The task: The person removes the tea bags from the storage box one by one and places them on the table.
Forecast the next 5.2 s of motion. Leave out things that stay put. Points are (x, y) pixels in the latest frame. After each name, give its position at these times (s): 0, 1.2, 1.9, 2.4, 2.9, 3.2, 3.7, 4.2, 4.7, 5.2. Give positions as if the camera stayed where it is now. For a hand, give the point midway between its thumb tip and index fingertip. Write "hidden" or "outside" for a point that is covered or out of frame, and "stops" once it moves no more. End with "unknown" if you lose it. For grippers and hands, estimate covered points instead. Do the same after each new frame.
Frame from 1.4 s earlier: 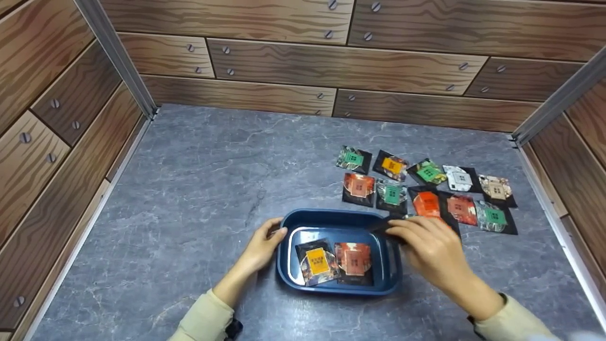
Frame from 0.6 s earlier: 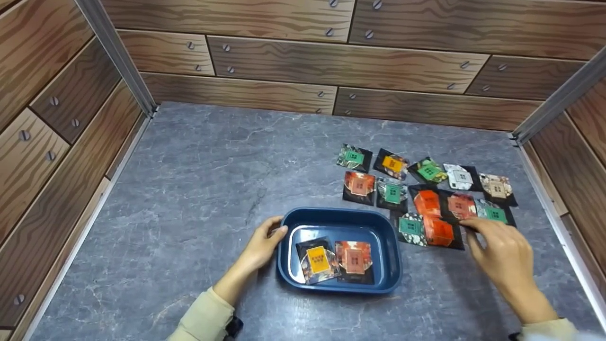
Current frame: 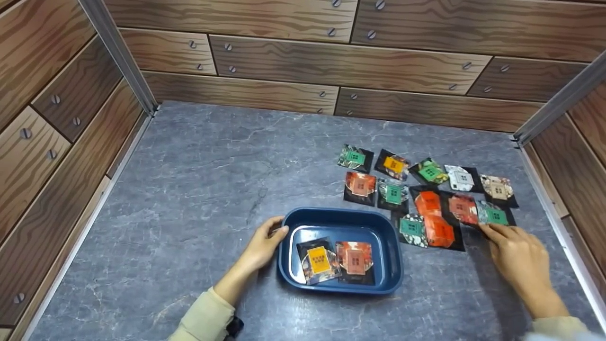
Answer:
black tea bag with barcode: (478, 230) (478, 236) (479, 240) stops
right hand: (489, 234) (474, 250) (446, 236) (404, 239) (355, 251) (337, 256) (318, 256) (314, 253) (313, 250) (329, 245)

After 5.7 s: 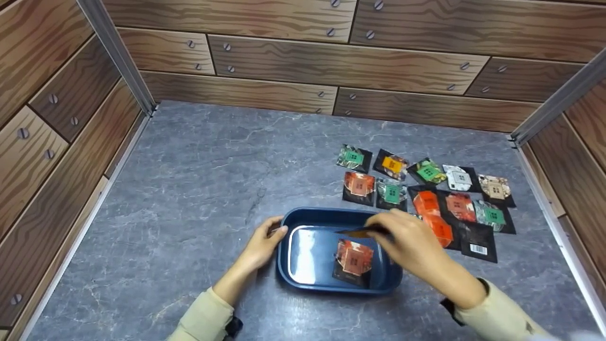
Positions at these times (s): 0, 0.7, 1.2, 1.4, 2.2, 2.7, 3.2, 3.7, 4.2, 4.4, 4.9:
tea bag with yellow label: (360, 232) (441, 221) (489, 229) (501, 232) (509, 246) (507, 251) (505, 251) (507, 252) stops
right hand: (374, 233) (453, 217) (503, 223) (516, 228) (528, 241) (526, 247) (513, 239) (473, 221) (428, 223) (408, 229) (368, 247)

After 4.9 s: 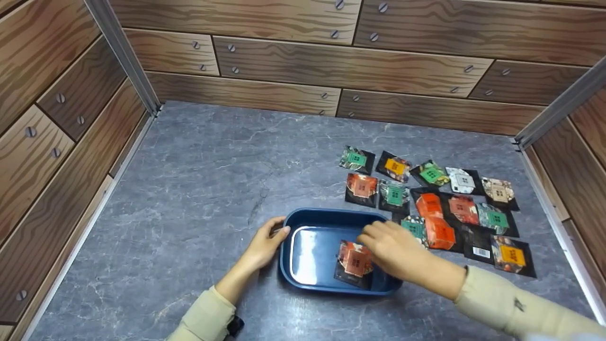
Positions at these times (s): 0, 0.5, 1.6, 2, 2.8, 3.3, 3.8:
red and black tea bag with pink label: (355, 263) (351, 274) (346, 269) (343, 249) (414, 217) (425, 234) (418, 250)
right hand: (370, 248) (350, 264) (345, 256) (362, 239) (420, 221) (439, 232) (429, 250)

